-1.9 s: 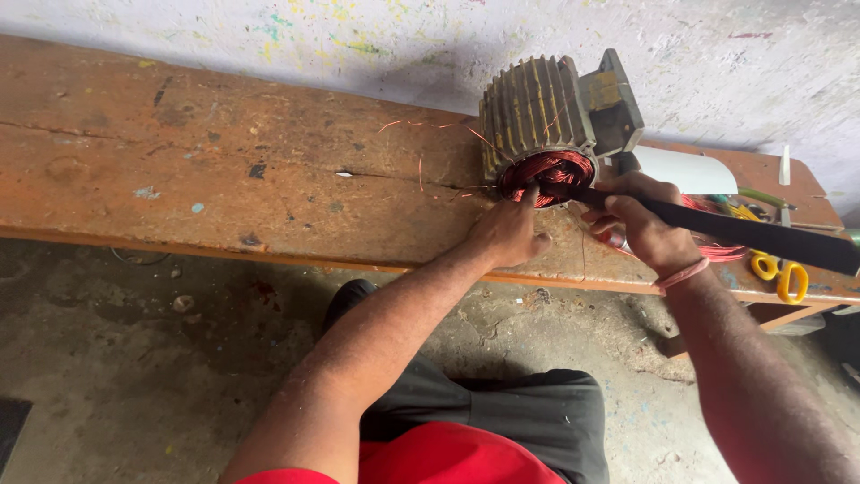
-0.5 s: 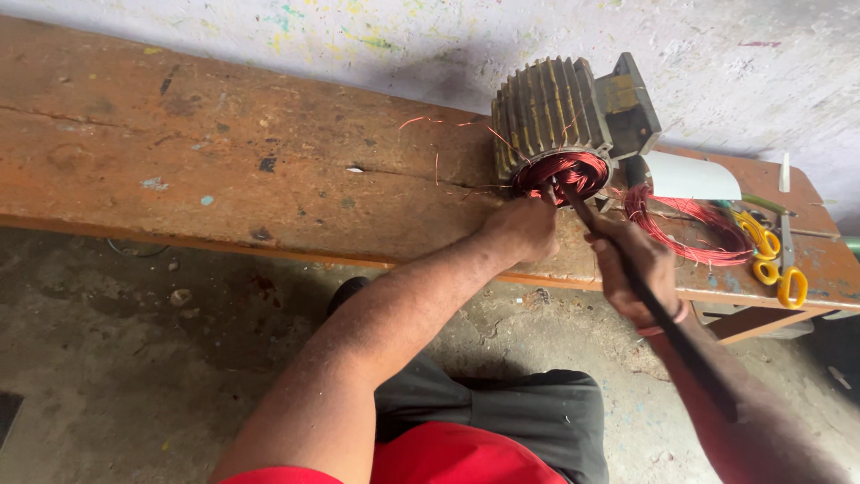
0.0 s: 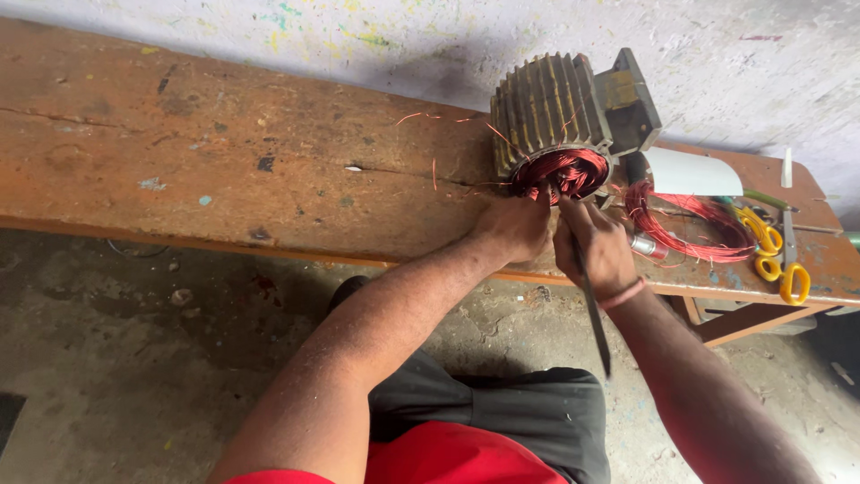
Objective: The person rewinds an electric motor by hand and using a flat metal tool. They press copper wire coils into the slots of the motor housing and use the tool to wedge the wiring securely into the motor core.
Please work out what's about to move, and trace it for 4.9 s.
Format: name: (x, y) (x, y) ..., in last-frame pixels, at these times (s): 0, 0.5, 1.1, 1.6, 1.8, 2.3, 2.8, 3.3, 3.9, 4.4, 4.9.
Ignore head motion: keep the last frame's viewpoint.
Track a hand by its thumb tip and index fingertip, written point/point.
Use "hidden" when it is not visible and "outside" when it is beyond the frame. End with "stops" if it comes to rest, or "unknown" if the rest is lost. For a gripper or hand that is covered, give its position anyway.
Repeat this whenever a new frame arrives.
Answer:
long flat dark metal tool: (587, 285) (579, 280) (608, 298) (645, 283) (646, 310) (632, 268) (607, 283) (621, 312) (720, 218) (705, 229) (705, 229)
left hand: (535, 228)/(535, 185) (537, 225)/(530, 166) (535, 233)/(536, 178) (533, 235)/(537, 181) (534, 225)/(529, 212) (531, 216)/(537, 183) (526, 227)/(536, 178) (532, 233)/(541, 184) (535, 232)/(544, 181) (535, 219)/(535, 198) (522, 193)/(527, 190)
right hand: (564, 220)/(559, 202) (563, 223)/(558, 203) (578, 240)/(574, 230) (596, 234)/(589, 216) (606, 247)/(604, 228) (583, 205)/(581, 190) (574, 209)/(572, 197) (587, 250)/(586, 231) (712, 215)/(727, 210) (581, 269)/(583, 263) (533, 223)/(548, 200)

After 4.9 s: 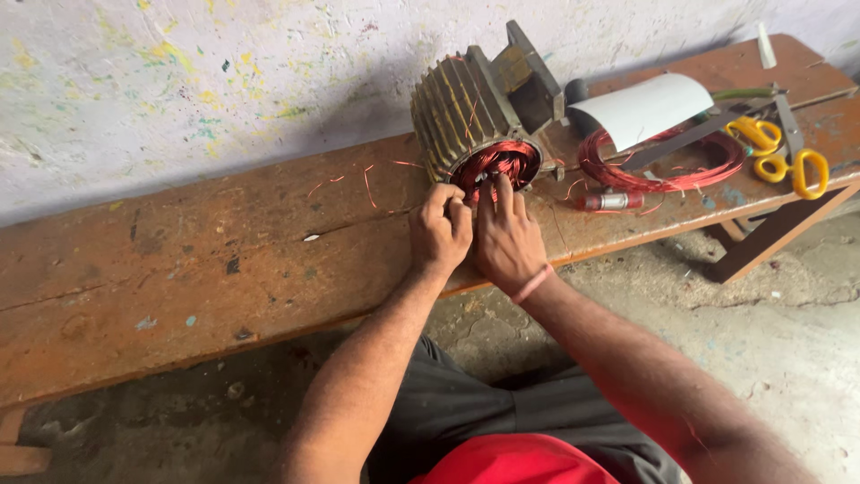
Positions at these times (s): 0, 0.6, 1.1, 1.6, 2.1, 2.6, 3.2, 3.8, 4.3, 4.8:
left hand: (455, 196)/(460, 191) (458, 196)/(463, 194) (488, 223)/(484, 180) (502, 221)/(488, 174) (478, 224)/(478, 173) (478, 221)/(484, 177) (478, 230)/(479, 191) (482, 230)/(480, 185) (490, 232)/(484, 178) (501, 214)/(487, 176)
right hand: (482, 218)/(487, 190) (491, 191)/(490, 171) (502, 204)/(501, 181) (503, 209)/(500, 178) (508, 208)/(498, 180) (508, 210)/(495, 177) (501, 191)/(497, 175) (496, 207)/(497, 181) (494, 207)/(497, 192) (492, 246)/(491, 245)

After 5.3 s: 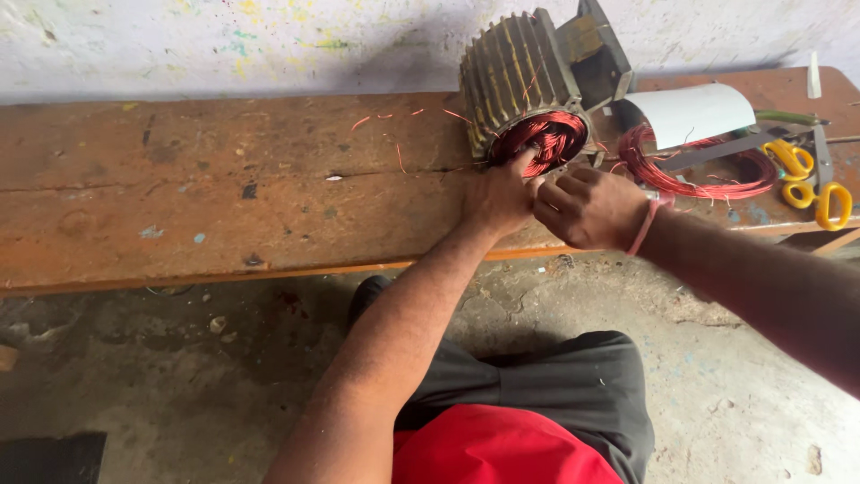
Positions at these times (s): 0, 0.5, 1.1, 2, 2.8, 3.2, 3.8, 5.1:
left hand: (536, 179)/(532, 145) (523, 192)/(523, 152) (525, 196)/(522, 149) (526, 197)/(521, 148) (544, 180)/(542, 157) (540, 177)/(543, 159) (545, 196)/(533, 160) (518, 198)/(527, 166)
right hand: (546, 200)/(544, 191) (550, 176)/(543, 155) (547, 169)/(547, 158) (544, 192)/(545, 155) (538, 180)/(542, 154) (538, 185)/(537, 156) (530, 187)/(536, 165) (534, 169)/(532, 154)

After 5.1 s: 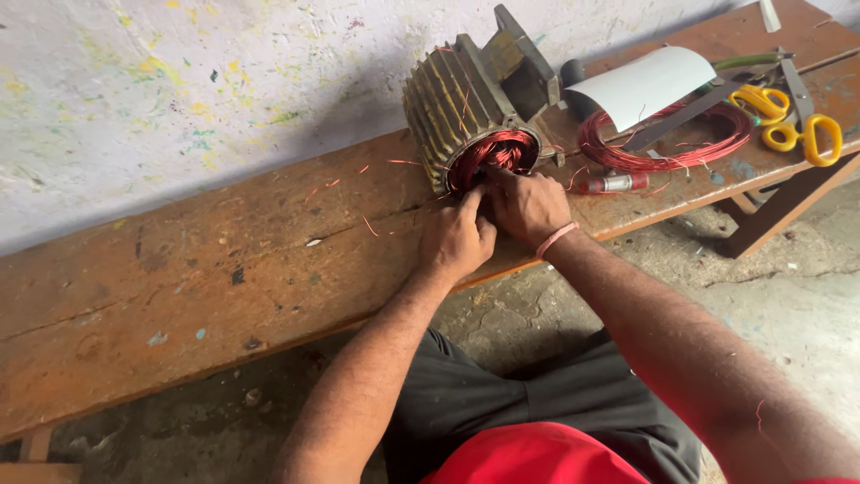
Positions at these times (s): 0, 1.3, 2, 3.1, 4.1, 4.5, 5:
finned motor housing with copper windings: (477, 106) (477, 106) (481, 108) (467, 142) (487, 143) (493, 142) (495, 136)
left hand: (482, 216)/(483, 181) (502, 204)/(506, 168) (427, 50)/(434, 73) (414, 170)/(396, 145) (633, 230)/(546, 182) (481, 137)/(428, 72) (452, 140)/(397, 78)
right hand: (491, 182)/(486, 168) (502, 207)/(500, 179) (511, 224)/(522, 220) (459, 204)/(508, 140) (513, 62)/(503, 73) (551, 106)/(535, 98) (517, 224)/(509, 191)

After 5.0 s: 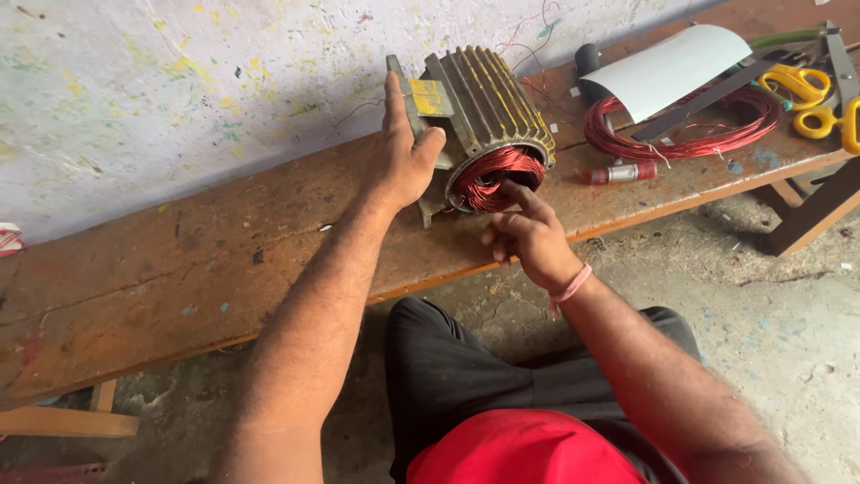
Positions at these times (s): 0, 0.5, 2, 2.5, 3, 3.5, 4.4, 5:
left hand: (436, 135)/(386, 78) (511, 190)/(484, 95) (521, 193)/(518, 194) (521, 201)/(511, 181) (485, 195)/(482, 113) (464, 182)/(490, 123) (465, 174)/(493, 132) (462, 173)/(492, 133)
right hand: (502, 216)/(501, 183) (496, 226)/(484, 198) (505, 223)/(510, 218) (496, 229)/(500, 209) (487, 211)/(492, 206) (482, 201)/(485, 205) (482, 205)/(476, 194) (481, 204)/(488, 199)

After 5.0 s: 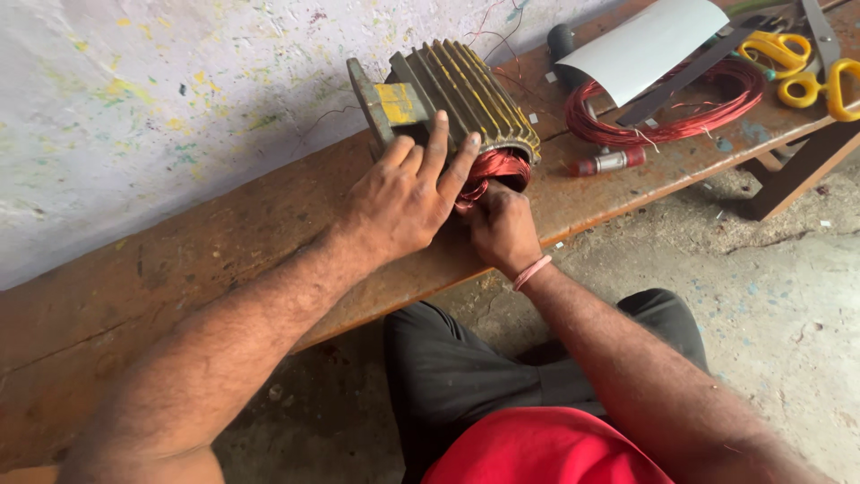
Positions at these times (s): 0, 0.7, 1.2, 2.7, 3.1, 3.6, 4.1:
left hand: (440, 179)/(468, 132) (457, 185)/(456, 109) (465, 180)/(446, 119) (401, 136)/(361, 85) (396, 131)/(363, 75) (406, 150)/(348, 100) (409, 248)/(405, 234)
right hand: (464, 206)/(470, 199) (481, 219)/(469, 198) (475, 226)/(469, 206) (448, 251)/(454, 195) (444, 251)/(451, 191) (450, 240)/(461, 192) (439, 215)/(451, 195)

